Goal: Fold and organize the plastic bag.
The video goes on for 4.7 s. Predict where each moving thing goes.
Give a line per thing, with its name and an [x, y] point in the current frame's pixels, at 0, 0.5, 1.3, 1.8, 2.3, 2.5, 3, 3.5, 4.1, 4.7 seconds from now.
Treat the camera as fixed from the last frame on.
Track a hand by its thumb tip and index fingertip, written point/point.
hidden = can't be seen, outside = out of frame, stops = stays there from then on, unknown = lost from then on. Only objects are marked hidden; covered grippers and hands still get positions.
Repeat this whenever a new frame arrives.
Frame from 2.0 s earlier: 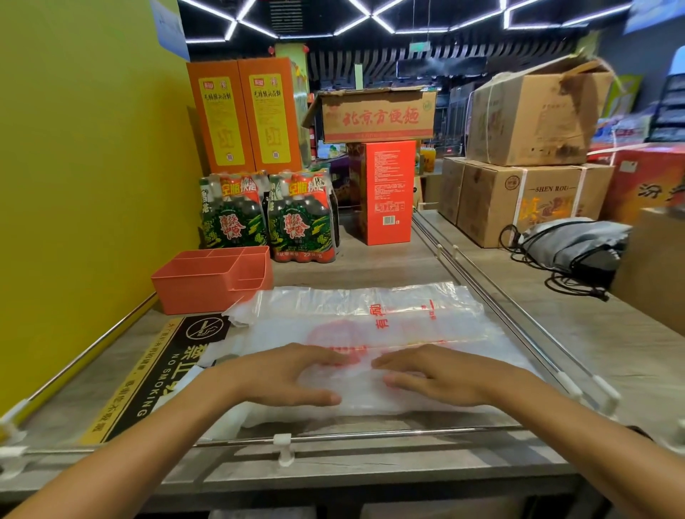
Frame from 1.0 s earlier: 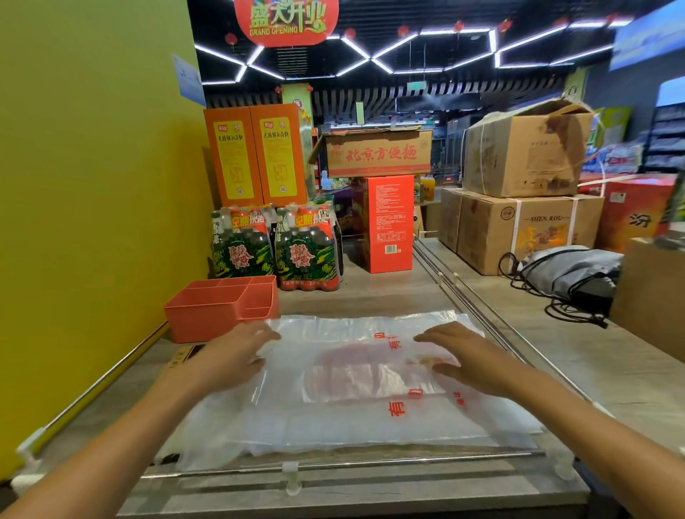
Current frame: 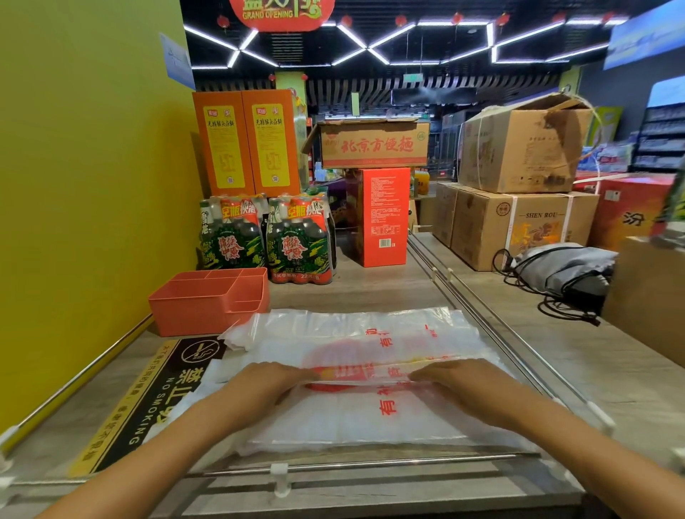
white plastic bag with red print: [359, 372] [353, 361] [355, 368] [350, 368] [367, 369] [341, 369] [329, 370] [365, 361] [372, 363] [381, 361]
left hand: [290, 384]/[331, 377] [249, 351]/[265, 339] [358, 389]/[356, 351] [343, 386]/[343, 362] [320, 377]/[324, 354] [318, 386]/[321, 355] [277, 369]/[301, 352] [248, 362]/[267, 331] [299, 363]/[301, 340] [294, 362]/[298, 339]
right hand: [426, 389]/[406, 373] [458, 339]/[443, 335] [358, 390]/[349, 352] [350, 392]/[348, 364] [423, 352]/[421, 332] [356, 366]/[351, 355] [350, 370]/[342, 372] [340, 391]/[331, 373] [337, 392]/[329, 375] [316, 398]/[309, 373]

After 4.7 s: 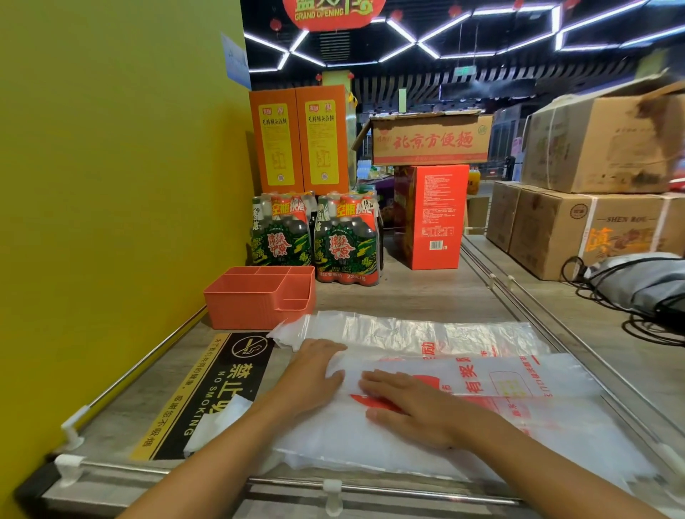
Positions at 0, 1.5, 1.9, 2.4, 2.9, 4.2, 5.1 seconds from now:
white plastic bag with red print: [439, 376] [458, 375] [452, 367] [457, 372] stops
left hand: [344, 367]/[347, 343] [364, 361]/[369, 378] [346, 346]/[356, 329] [408, 373]/[388, 345] [384, 348]/[378, 334] [402, 376]/[400, 362] [385, 351]/[365, 326]
right hand: [370, 410]/[360, 380] [376, 406]/[367, 366] [403, 395]/[390, 361] [415, 406]/[403, 385] [404, 410]/[392, 381] [415, 408]/[400, 388] [410, 410]/[400, 371]

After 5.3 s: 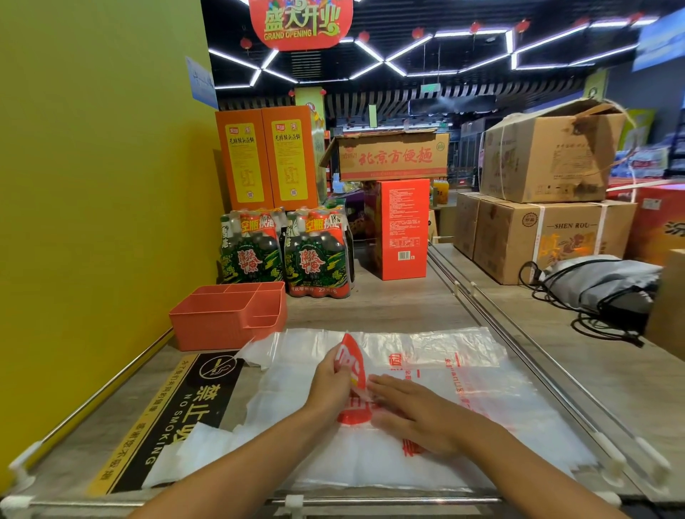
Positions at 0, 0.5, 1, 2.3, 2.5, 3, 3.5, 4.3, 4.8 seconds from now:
white plastic bag with red print: [417, 382] [428, 380] [431, 385] [325, 309] [330, 302] [327, 295] [332, 298] [332, 319] [331, 318]
left hand: [347, 360]/[347, 345] [375, 394]/[375, 365] [360, 385]/[350, 362] [308, 323]/[308, 309] [312, 312]/[312, 300] [316, 307]/[318, 292] [323, 306]/[324, 288] [318, 334]/[324, 331] [333, 327]/[329, 315]
right hand: [375, 414]/[367, 379] [386, 407]/[376, 392] [384, 408]/[378, 384] [342, 306]/[349, 298] [345, 300]/[350, 297] [350, 297]/[344, 287] [342, 301]/[346, 294] [340, 324]/[337, 328] [338, 328]/[339, 314]

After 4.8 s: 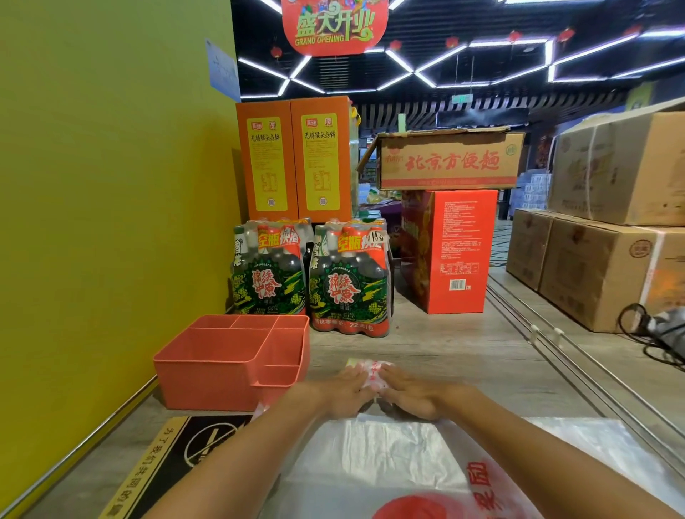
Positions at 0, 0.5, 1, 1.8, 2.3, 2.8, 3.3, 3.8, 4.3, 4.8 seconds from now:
white plastic bag with red print: [417, 487] [417, 487] [417, 487] [431, 475] [432, 478] [426, 469] [426, 473] [423, 454] [429, 460] [430, 467]
left hand: [375, 389]/[366, 366] [375, 358]/[373, 335] outside outside outside outside outside outside outside [400, 491]/[404, 438]
right hand: [381, 390]/[380, 366] [397, 358]/[392, 334] outside outside outside outside outside outside outside [554, 508]/[528, 445]

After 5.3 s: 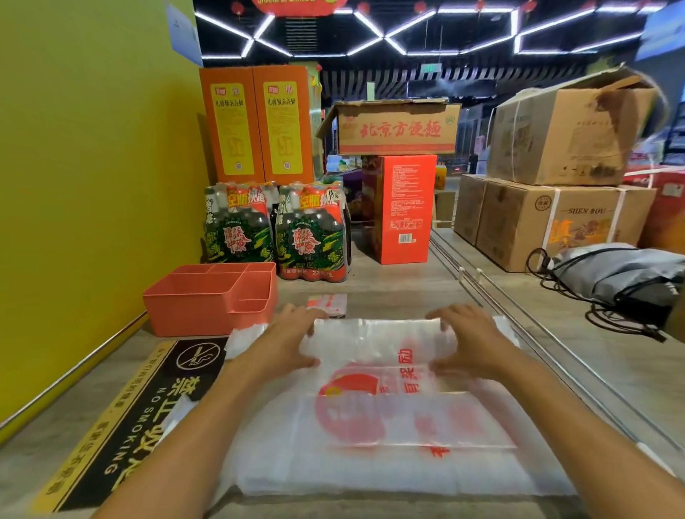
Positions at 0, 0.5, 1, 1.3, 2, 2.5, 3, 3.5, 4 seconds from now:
white plastic bag with red print: [375, 380] [375, 395] [379, 396] [378, 395] [378, 405] [371, 407] [372, 382] [381, 390] [399, 392]
left hand: [322, 362]/[327, 316] [355, 356]/[343, 376] [352, 393]/[357, 358] [359, 393]/[359, 355] [355, 441]/[366, 384] [263, 399]/[293, 401] [270, 366]/[298, 329] [386, 419]/[385, 372] [362, 417]/[370, 379]
right hand: [428, 365]/[426, 317] [407, 359]/[413, 378] [411, 388]/[402, 355] [400, 382]/[397, 344] [422, 443]/[398, 387] [453, 401]/[432, 393] [455, 378]/[439, 331] [378, 423]/[369, 371] [460, 428]/[446, 390]

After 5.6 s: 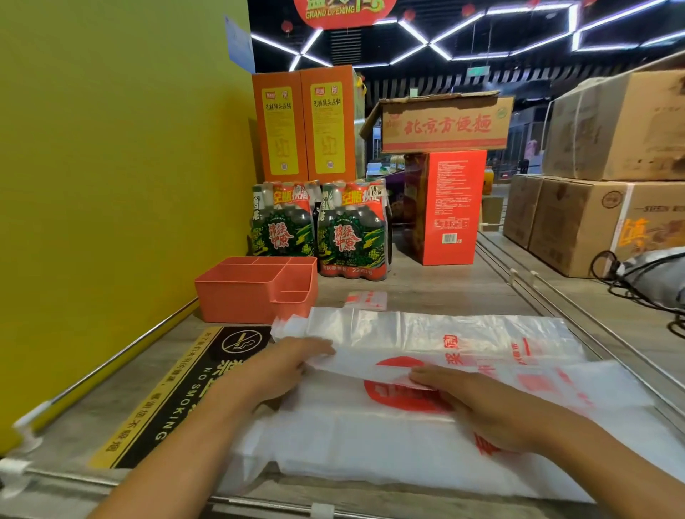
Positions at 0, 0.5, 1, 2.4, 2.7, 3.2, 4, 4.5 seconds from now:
white plastic bag with red print: [433, 375] [459, 379] [466, 380] [462, 375] [454, 376] [474, 377] [469, 375] [469, 374]
left hand: [294, 366]/[336, 351] [310, 355]/[348, 339] [347, 374]/[355, 353] [341, 361]/[338, 332] [343, 366]/[337, 336] [376, 350]/[367, 342] [367, 360]/[382, 340] [389, 383]/[380, 352]

